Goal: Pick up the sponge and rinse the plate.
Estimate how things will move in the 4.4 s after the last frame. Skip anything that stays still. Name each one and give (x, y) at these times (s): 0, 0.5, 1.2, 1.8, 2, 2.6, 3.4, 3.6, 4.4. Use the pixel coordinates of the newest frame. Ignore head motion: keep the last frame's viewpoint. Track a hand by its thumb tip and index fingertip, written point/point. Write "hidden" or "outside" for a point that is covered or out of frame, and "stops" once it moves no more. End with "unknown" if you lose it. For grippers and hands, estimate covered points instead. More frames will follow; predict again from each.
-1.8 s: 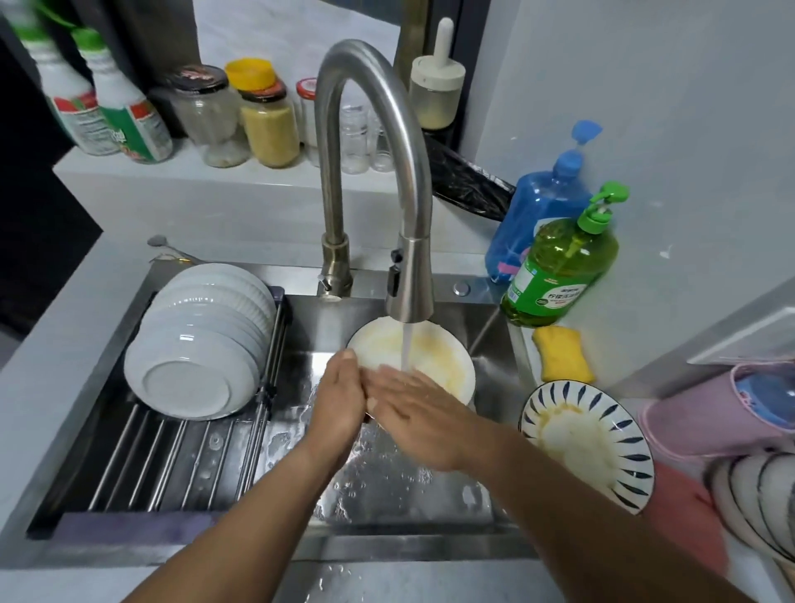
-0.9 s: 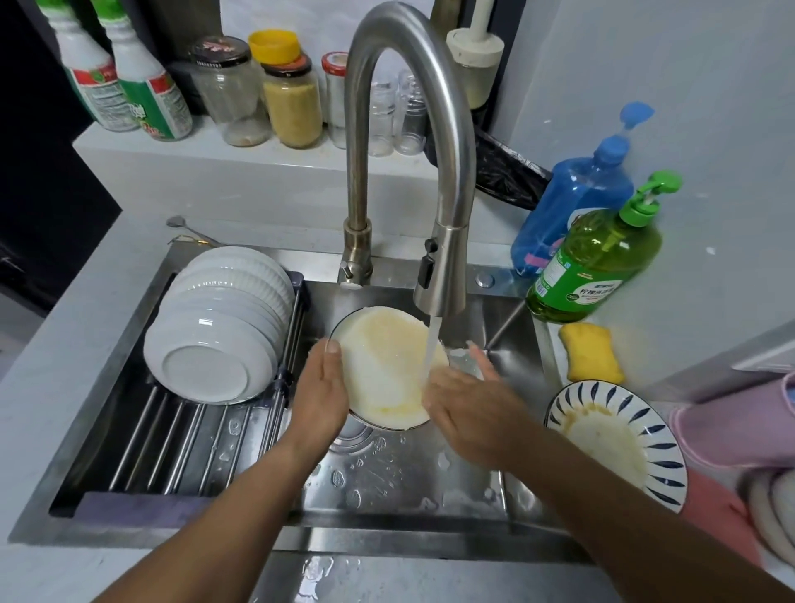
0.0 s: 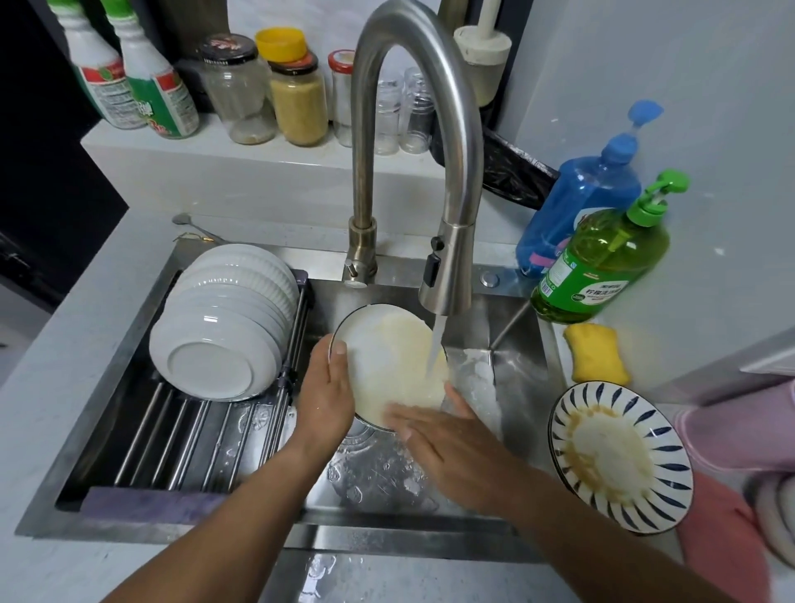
white ribbed plate with dark rim: (389, 367) (389, 371) (433, 389) (390, 379) (393, 384) (396, 377) (387, 370) (386, 370) (404, 379)
left hand: (337, 341)/(348, 335) (335, 347)/(352, 352) (368, 364)/(389, 373) (338, 385)/(348, 354) (343, 390)/(346, 365) (346, 388)/(363, 357) (353, 363)/(358, 353) (390, 417)/(363, 364) (382, 415)/(427, 376)
right hand: (405, 422)/(385, 416) (424, 415)/(403, 408) (388, 392)/(377, 376) (434, 379)/(456, 350) (436, 396)/(442, 382) (453, 380)/(451, 394) (433, 354)/(426, 366) (423, 394)/(414, 402) (463, 376)/(457, 394)

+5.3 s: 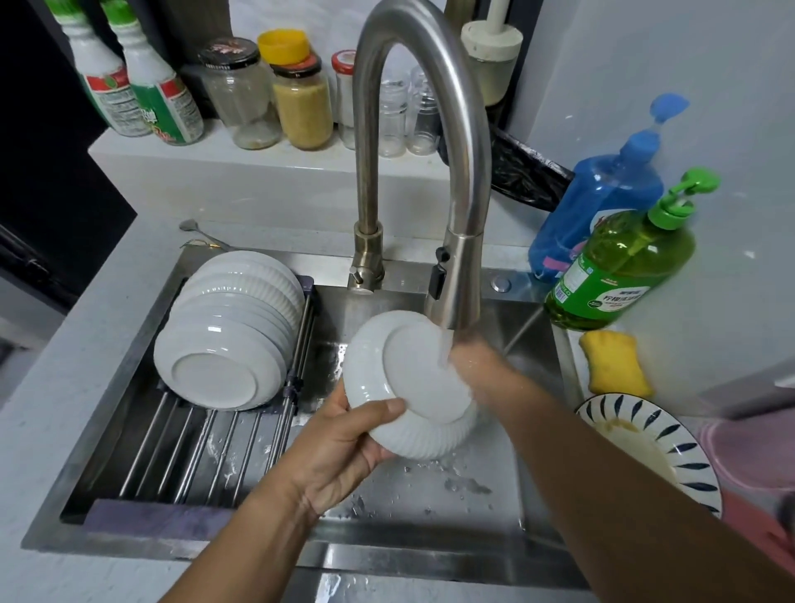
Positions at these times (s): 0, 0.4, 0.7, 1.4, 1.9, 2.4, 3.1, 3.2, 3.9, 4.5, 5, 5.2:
white ribbed plate with dark rim: (412, 384) (401, 372) (433, 391) (417, 370) (407, 382) (410, 399) (375, 396) (378, 383) (244, 369) (244, 374) (245, 369) (214, 373)
left hand: (412, 415)/(404, 363) (391, 384)/(387, 368) (425, 344)/(408, 326) (400, 353)/(412, 355) (406, 395)/(403, 361) (380, 372)/(403, 369) (360, 369)/(337, 342) (366, 376)/(347, 333) (178, 374)/(147, 322) (181, 372)/(159, 329) (200, 371)/(166, 316) (256, 360)/(236, 306)
right hand: (448, 340)/(445, 349) (444, 325)/(428, 347) (449, 347)/(444, 367) (467, 330)/(450, 348) (449, 339)/(446, 345) (408, 333)/(411, 323) (428, 391)/(404, 410) (414, 381)/(380, 404) (265, 332)/(263, 377) (256, 351)/(237, 409) (343, 365)/(322, 373) (408, 356)/(393, 353)

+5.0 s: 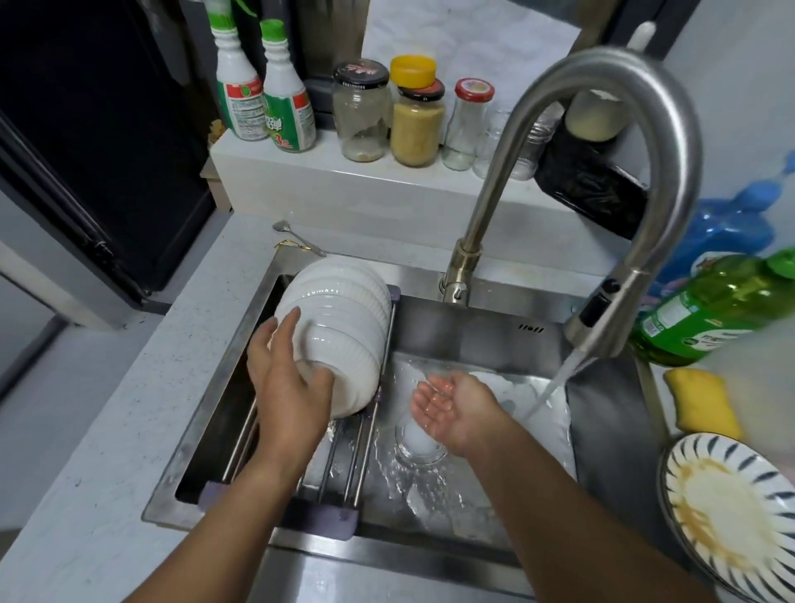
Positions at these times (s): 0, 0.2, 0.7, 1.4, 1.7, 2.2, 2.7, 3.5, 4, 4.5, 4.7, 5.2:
white ribbed plate with dark rim: (330, 369) (306, 371) stops
blue-striped plate: (733, 518) (733, 518) (733, 518) (733, 518) (714, 514) (722, 498) (569, 406) (507, 385) (506, 397) (500, 413) (489, 402) (504, 427)
left hand: (320, 369)/(297, 314) (378, 364)/(365, 311) (553, 417)/(565, 404) (685, 482)/(669, 473) (662, 467)/(655, 452) (711, 462)/(694, 463) (540, 435)/(544, 412) (529, 436)/(499, 393) (465, 382)/(469, 382) (476, 435)/(482, 415) (504, 449)/(479, 395) (485, 429)/(482, 411)
right hand: (442, 376)/(428, 383) (508, 374)/(500, 370) (585, 388)/(572, 398) (664, 397)/(658, 404) (669, 394)/(656, 392) (685, 363)/(679, 366) (605, 342)/(594, 347) (566, 426)/(545, 416) (562, 392)/(561, 401) (545, 390)/(541, 416) (521, 426)/(512, 444) (548, 385)/(540, 412)

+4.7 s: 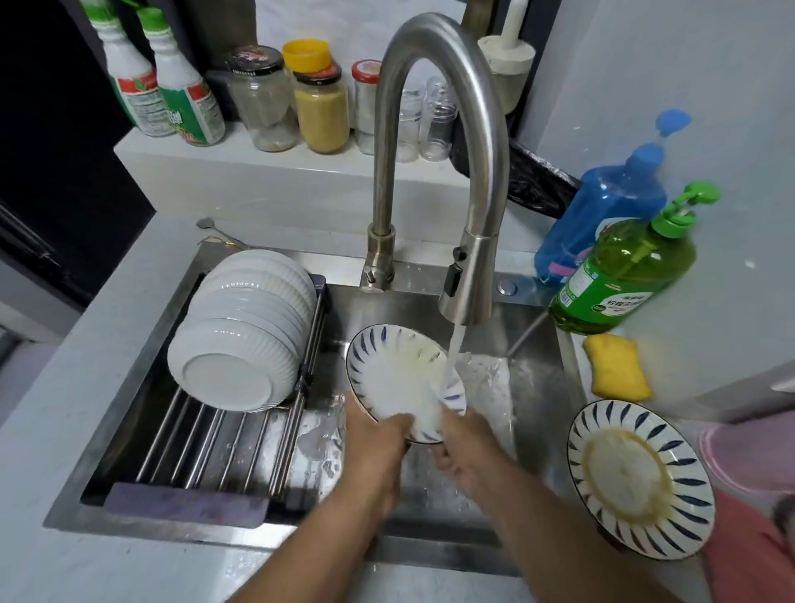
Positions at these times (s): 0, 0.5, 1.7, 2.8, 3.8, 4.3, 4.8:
blue-striped plate: (405, 382) (416, 406) (461, 383) (435, 404) (411, 358) (427, 372) (453, 399)
left hand: (407, 425)/(386, 375) (386, 408)/(388, 391) (421, 447)/(455, 399) (445, 436)/(438, 398) (406, 347)/(406, 343) (379, 371)/(398, 367) (448, 341)/(456, 359)
right hand: (436, 403)/(429, 421) (454, 361)/(450, 387) (502, 407)/(492, 400) (414, 306)/(422, 322) (454, 350)/(446, 357) (455, 332)/(438, 345) (448, 349)/(440, 356)

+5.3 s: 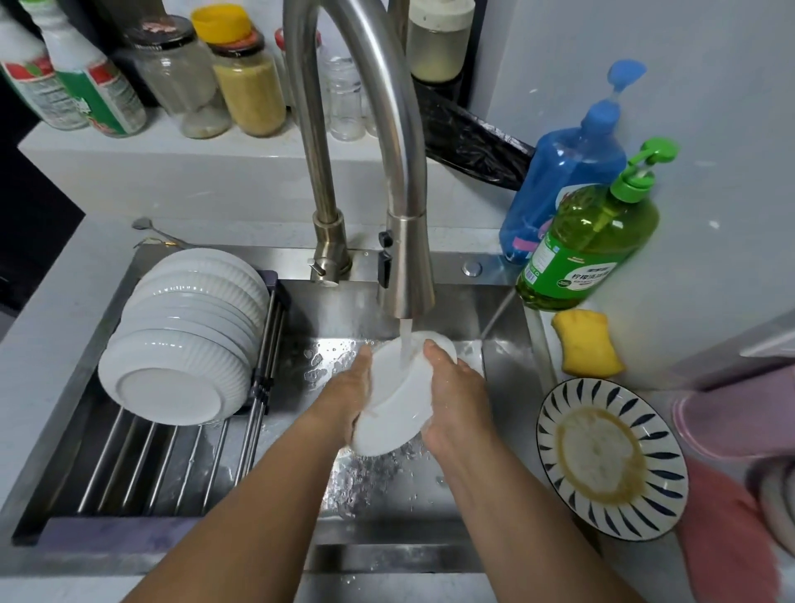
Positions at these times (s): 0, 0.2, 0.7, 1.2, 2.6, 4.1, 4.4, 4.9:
blue-striped plate: (401, 393) (398, 378) (368, 370) (377, 365) (390, 383) (393, 371) (366, 352) (388, 388)
left hand: (365, 339)/(385, 378) (363, 361)/(381, 363) (378, 375)/(375, 362) (411, 411)/(395, 369) (321, 345)/(345, 367) (319, 360)/(374, 370) (301, 346)/(332, 348) (347, 389)/(359, 391)
right hand: (422, 346)/(418, 357) (429, 335)/(423, 346) (426, 344)/(427, 356) (420, 358)/(393, 371) (439, 341)/(421, 348) (339, 397)/(318, 367) (411, 397)/(402, 386) (447, 393)/(432, 388)

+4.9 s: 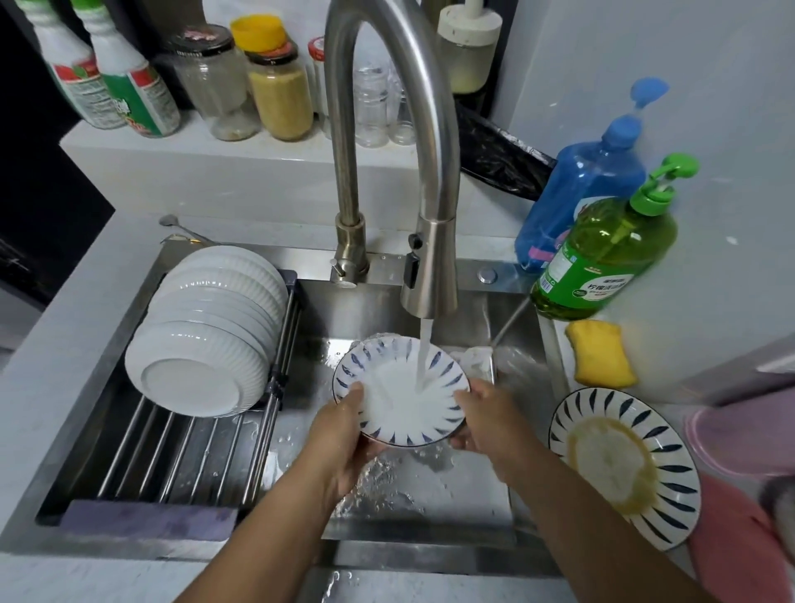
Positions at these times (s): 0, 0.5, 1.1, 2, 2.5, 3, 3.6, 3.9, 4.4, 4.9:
blue-striped plate: (400, 390) (386, 381) (320, 379) (212, 393) (211, 389) (192, 390) stops
blue-striped plate: (624, 466) (624, 466) (624, 466) (624, 466) (624, 466) (624, 466) (624, 466) (614, 471) (511, 399) (385, 358)
left hand: (362, 388)/(373, 391) (333, 399)/(353, 360) (243, 371)/(276, 375) (121, 352)/(158, 388) (124, 343)/(148, 375) (246, 355)/(250, 365) (506, 428)/(517, 420) (572, 431)/(559, 440) (459, 416)/(460, 408) (358, 403)/(344, 384)
right hand: (460, 396)/(446, 391) (450, 368)/(434, 354) (370, 373)/(364, 371) (186, 392)/(233, 404) (240, 400)/(260, 398) (423, 359)/(407, 361) (532, 383)/(540, 392) (584, 377)/(582, 386) (535, 348)/(521, 352) (454, 384)/(446, 375)

